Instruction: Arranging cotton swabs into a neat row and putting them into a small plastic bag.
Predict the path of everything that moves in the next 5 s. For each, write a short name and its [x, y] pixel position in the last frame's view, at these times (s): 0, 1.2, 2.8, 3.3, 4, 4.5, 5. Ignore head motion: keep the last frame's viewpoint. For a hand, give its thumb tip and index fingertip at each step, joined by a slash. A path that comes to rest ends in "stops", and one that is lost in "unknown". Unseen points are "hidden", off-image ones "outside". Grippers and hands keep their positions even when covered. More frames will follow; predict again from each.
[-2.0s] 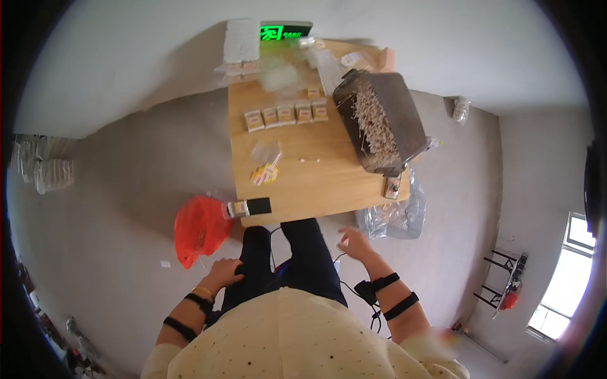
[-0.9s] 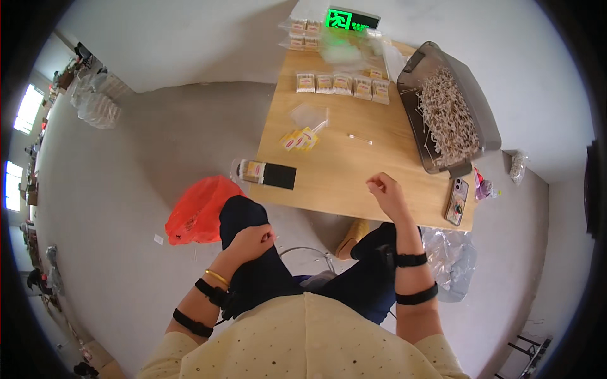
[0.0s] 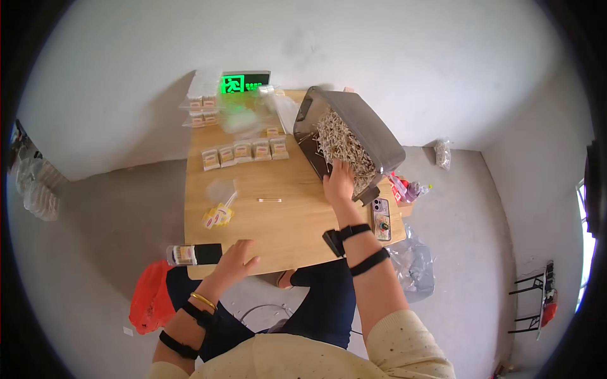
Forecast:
bunch of cotton swabs: hidden hidden [295, 195] [290, 195] [282, 197] [276, 238] [276, 234]
left hand: [258, 258]/[252, 243] [266, 273]/[264, 263] [277, 262]/[272, 237] [280, 249]/[273, 223] [276, 253]/[271, 227] stops
right hand: [322, 177]/[334, 159] [291, 205]/[285, 196] [285, 225]/[284, 224] [300, 203]/[298, 197] [285, 193]/[283, 189] [269, 190]/[269, 188] [285, 205]/[288, 201]

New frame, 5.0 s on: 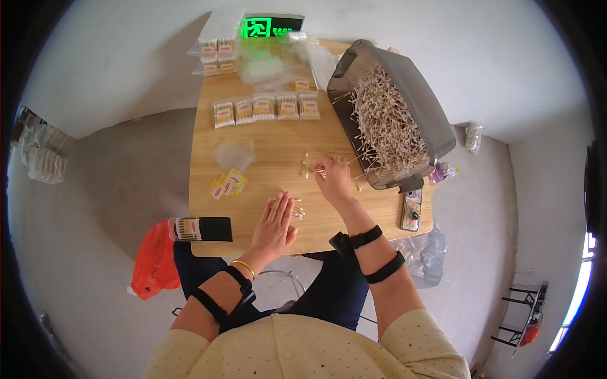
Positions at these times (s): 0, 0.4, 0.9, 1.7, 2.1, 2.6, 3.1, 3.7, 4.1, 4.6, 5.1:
single cotton swab: hidden hidden hidden hidden hidden hidden hidden [289, 211] [273, 232] [174, 263] hidden
left hand: [295, 230]/[290, 199] [297, 228]/[293, 197] [301, 213]/[292, 185] [290, 218]/[284, 190] [291, 219]/[286, 190] [286, 223]/[282, 194] [287, 226]/[284, 196] [288, 211]/[287, 210] [265, 230]/[265, 226] [168, 265]/[170, 260] [142, 281]/[140, 278]
right hand: [311, 175]/[315, 171] [295, 170]/[300, 169] [299, 169]/[301, 169] [306, 173]/[306, 172] [320, 195]/[321, 191] [328, 207]/[330, 205] [326, 207]/[328, 205] [296, 227]/[298, 219] [289, 246]/[289, 238] [251, 264]/[248, 253] [265, 257]/[265, 253]

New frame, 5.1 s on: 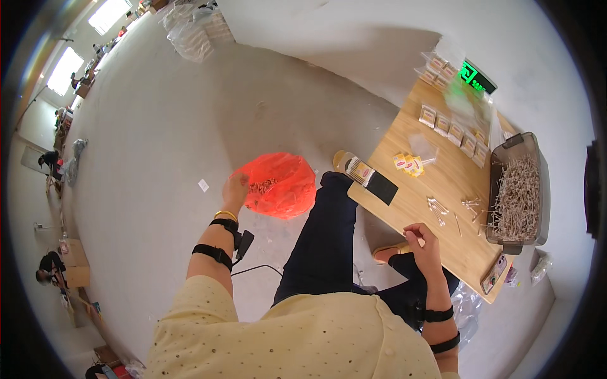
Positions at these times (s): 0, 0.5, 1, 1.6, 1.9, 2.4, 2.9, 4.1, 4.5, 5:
left hand: [248, 182]/[248, 178] [297, 229]/[294, 218] [287, 221]/[284, 214] [370, 188]/[376, 171] [418, 217]/[433, 192] [420, 223]/[435, 202] [420, 223]/[435, 203] [413, 224]/[429, 211] [414, 226]/[430, 208] [417, 227]/[431, 205]
right hand: [408, 233]/[407, 231] [408, 225]/[408, 225] [408, 226]/[408, 225] [445, 244]/[448, 243] [433, 229]/[438, 225] [444, 224]/[445, 220] [439, 209]/[444, 197] [453, 225]/[455, 225] stops

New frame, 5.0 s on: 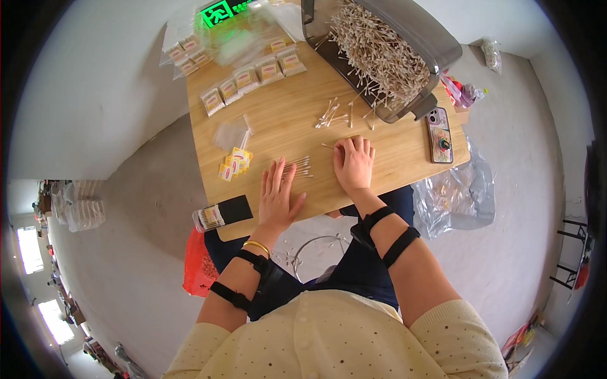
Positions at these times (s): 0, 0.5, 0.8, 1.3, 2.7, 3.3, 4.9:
left hand: [303, 194]/[293, 165] [302, 184]/[293, 159] stops
right hand: [337, 149]/[340, 147] [337, 149]/[340, 146] [338, 149]/[340, 147] [329, 172]/[323, 164] [314, 173]/[311, 156] [342, 124]/[343, 120] [317, 129]/[317, 126]

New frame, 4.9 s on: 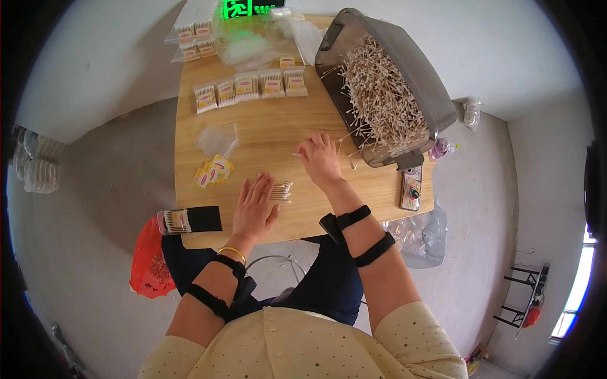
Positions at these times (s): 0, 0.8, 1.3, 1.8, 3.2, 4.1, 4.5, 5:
left hand: [276, 205]/[271, 178] [277, 206]/[272, 178] [279, 207]/[276, 179] [278, 206]/[275, 178] [281, 210]/[278, 176] [271, 188]/[260, 157] [276, 202]/[272, 173] [243, 198]/[249, 183]
right hand: [300, 155]/[301, 152] [300, 151]/[304, 150] [322, 164]/[329, 163] [297, 167]/[296, 166] [301, 197]/[303, 180] [291, 181]/[293, 161] [304, 197]/[307, 178] [274, 228]/[271, 202]

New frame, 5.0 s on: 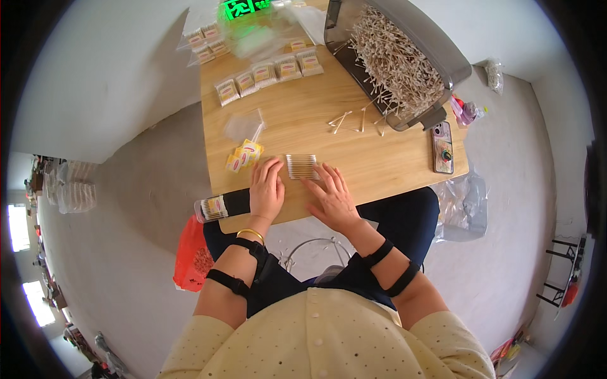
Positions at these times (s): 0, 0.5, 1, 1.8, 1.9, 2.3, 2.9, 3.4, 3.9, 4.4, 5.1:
single cotton swab: hidden hidden hidden hidden hidden hidden hidden hidden hidden [296, 182] [290, 211]
left hand: [277, 179]/[280, 163] [280, 179]/[282, 164] [281, 180]/[282, 164] [283, 182]/[283, 164] [283, 182]/[283, 164] [283, 181]/[283, 164] [287, 180]/[281, 163] [304, 185]/[283, 155] [300, 202]/[295, 178] [295, 198]/[288, 179] [275, 204]/[280, 204]
right hand: [309, 205]/[303, 179] [305, 199]/[300, 175] [306, 194]/[302, 172] [304, 188]/[302, 167] [304, 187]/[302, 166] [303, 182]/[301, 161] [305, 175]/[304, 153] [310, 190]/[318, 156] [309, 179]/[310, 176] [306, 176]/[308, 173] [302, 217]/[302, 217]

